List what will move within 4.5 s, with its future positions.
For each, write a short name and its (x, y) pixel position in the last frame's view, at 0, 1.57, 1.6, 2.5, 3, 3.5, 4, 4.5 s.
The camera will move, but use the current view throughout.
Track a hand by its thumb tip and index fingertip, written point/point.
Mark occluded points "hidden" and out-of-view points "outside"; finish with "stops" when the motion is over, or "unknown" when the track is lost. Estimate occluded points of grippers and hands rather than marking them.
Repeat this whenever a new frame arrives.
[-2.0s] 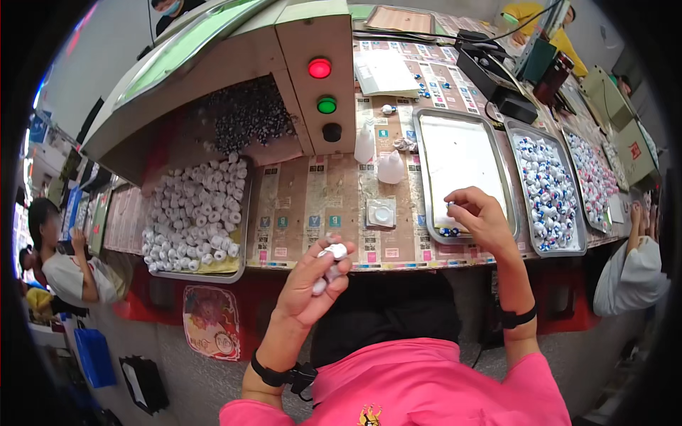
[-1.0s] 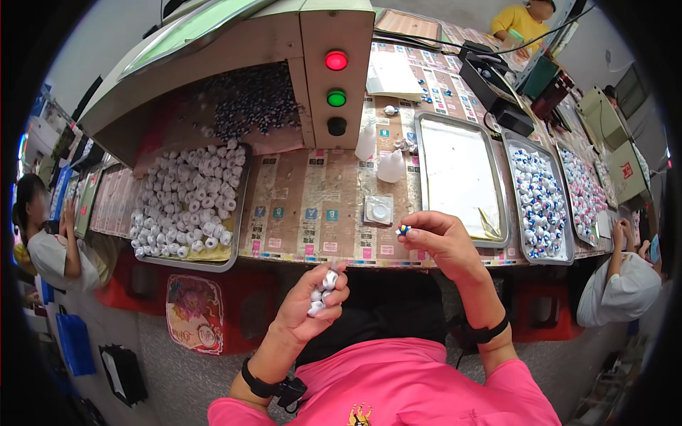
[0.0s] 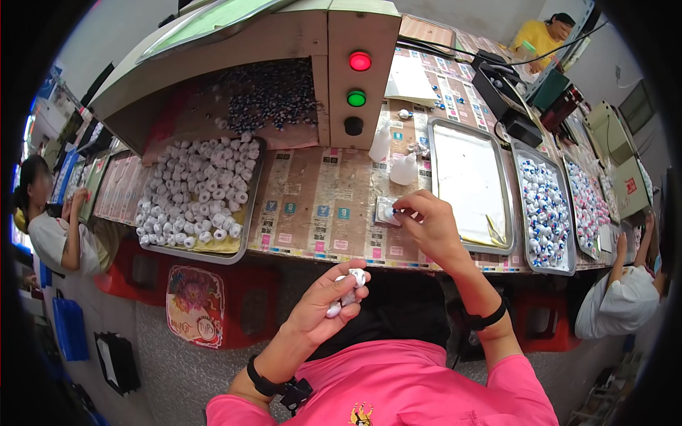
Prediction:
small blue toy body: (395, 212) (532, 192) (543, 193) hidden hidden hidden hidden hidden
small blue toy body: hidden hidden hidden (454, 237) (448, 230) (397, 211) (392, 213) (382, 264)
left hand: (350, 277)/(362, 262) (372, 260)/(383, 249) (365, 261)/(377, 249) (357, 259)/(375, 252) (359, 262)/(371, 252) (354, 266)/(364, 255) (354, 266)/(362, 256) (366, 269)/(370, 259)
right hand: (402, 216)/(398, 208) (534, 203)/(535, 194) (548, 198)/(550, 187) (462, 239)/(462, 235) (456, 226)/(448, 220) (406, 213)/(402, 205) (402, 217)/(398, 210) (395, 265)/(390, 255)

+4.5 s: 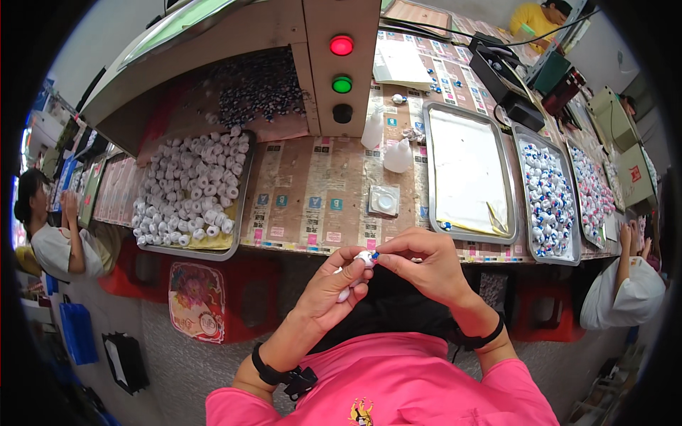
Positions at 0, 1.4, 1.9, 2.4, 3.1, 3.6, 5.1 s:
handful of white plastic toy heads: (352, 278) (328, 295) (339, 300) (349, 291) (352, 280) (349, 280) (345, 276)
small blue toy body: (375, 257) (446, 232) (565, 210) hidden hidden hidden hidden
small blue toy body: hidden hidden (447, 226) (447, 226) (451, 211) (408, 223) (385, 210)
left hand: (359, 261)/(364, 251) (336, 264)/(343, 263) (335, 276)/(347, 277) (351, 280)/(360, 265) (359, 268)/(367, 252) (358, 270)/(364, 252) (350, 266)/(353, 252)
right hand: (388, 258)/(384, 247) (453, 237)/(448, 231) (566, 214)/(569, 210) (469, 224)/(467, 218) (458, 204)/(450, 204) (422, 211)/(405, 214) (397, 215)/(394, 204)

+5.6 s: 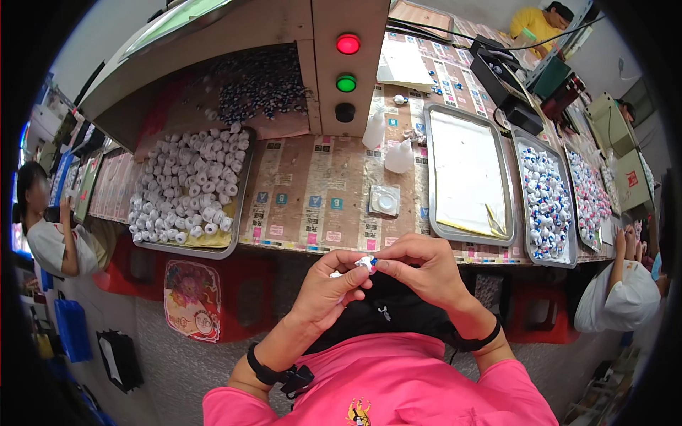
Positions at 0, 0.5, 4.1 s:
small blue toy body: (374, 262) (438, 232) hidden
left hand: (363, 270)/(364, 256) (360, 248)/(367, 247) (335, 167)/(332, 151)
right hand: (384, 264)/(381, 254) (452, 234)/(449, 228) unknown

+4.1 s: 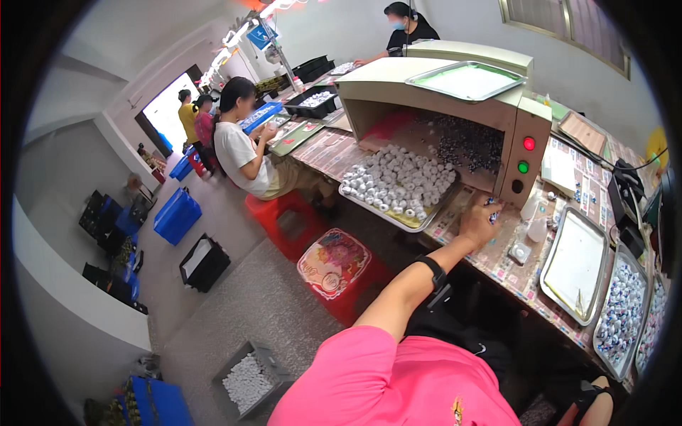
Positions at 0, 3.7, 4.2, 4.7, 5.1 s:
handful of blue toy bodies: (493, 213) (479, 216) (481, 218) (486, 218) (477, 217)

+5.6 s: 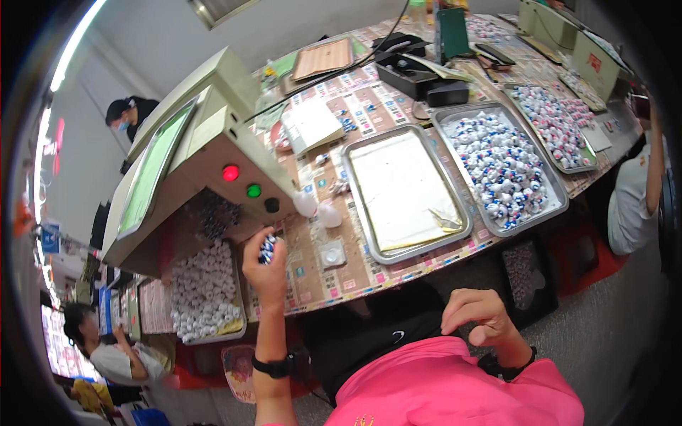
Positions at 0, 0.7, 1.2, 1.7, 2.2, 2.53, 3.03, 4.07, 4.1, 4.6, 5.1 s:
handful of blue toy bodies: (267, 249) (415, 214) (402, 225) stops
handful of blue toy bodies: hidden (268, 270) (268, 270) (275, 263) (280, 259) (278, 263) (280, 264) (276, 255) (277, 256) (275, 263) (278, 266)
smartphone: hidden hidden hidden hidden hidden hidden (418, 84) (412, 71) (411, 71) (407, 75) (407, 75)
left hand: (281, 243)/(273, 232) (422, 225)/(423, 205) (371, 250)/(363, 224) (297, 279)/(251, 251) (298, 267)/(279, 248) (293, 270)/(285, 256) (291, 269)/(282, 257) (286, 263)/(273, 251) (286, 263)/(273, 251) (286, 265)/(283, 257) (292, 265)/(291, 257)
right hand: (478, 350)/(450, 330) (467, 342)/(450, 322) (485, 268)/(482, 260) (452, 118)/(453, 108) (407, 90)/(422, 76) (408, 89)/(426, 79) (405, 93)/(427, 81) (426, 95)/(431, 63) (425, 96)/(430, 63) (416, 91)/(427, 73) (410, 90)/(421, 77)

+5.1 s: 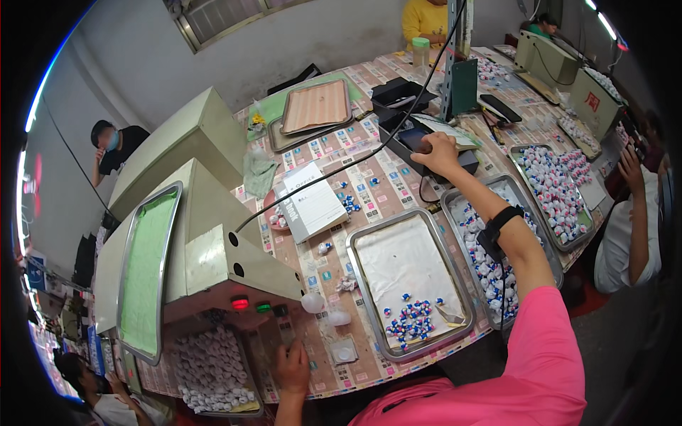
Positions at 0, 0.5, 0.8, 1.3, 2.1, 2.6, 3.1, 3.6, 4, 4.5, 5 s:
handful of blue toy bodies: (291, 356) (278, 352) (275, 379) (403, 328) hidden hidden hidden hidden hidden hidden hidden
handful of white plastic toy heads: hidden hidden hidden hidden hidden hidden (221, 374) (254, 397) (341, 407) stops
small blue toy body: hidden hidden hidden hidden hidden hidden hidden (412, 341) (377, 368) (364, 356) (343, 348)
left hand: (301, 348)/(301, 341) (283, 339)/(280, 331) (261, 349)/(266, 342) (415, 304)/(413, 300) (297, 391)/(295, 386) (238, 375)/(214, 364) (229, 374)/(225, 369) (239, 385)/(244, 375) (335, 402)/(339, 387) (342, 397)/(343, 384) (335, 400)/(338, 388)
right hand: (418, 159)/(428, 141) (460, 231)/(457, 212) (470, 321)/(464, 307) (434, 371)/(430, 361) (444, 299)/(438, 288) (441, 297)/(437, 284) (439, 307)/(436, 297) (419, 344)/(413, 338) (385, 373)/(380, 364) (370, 359)/(363, 351) (352, 349)/(347, 346)

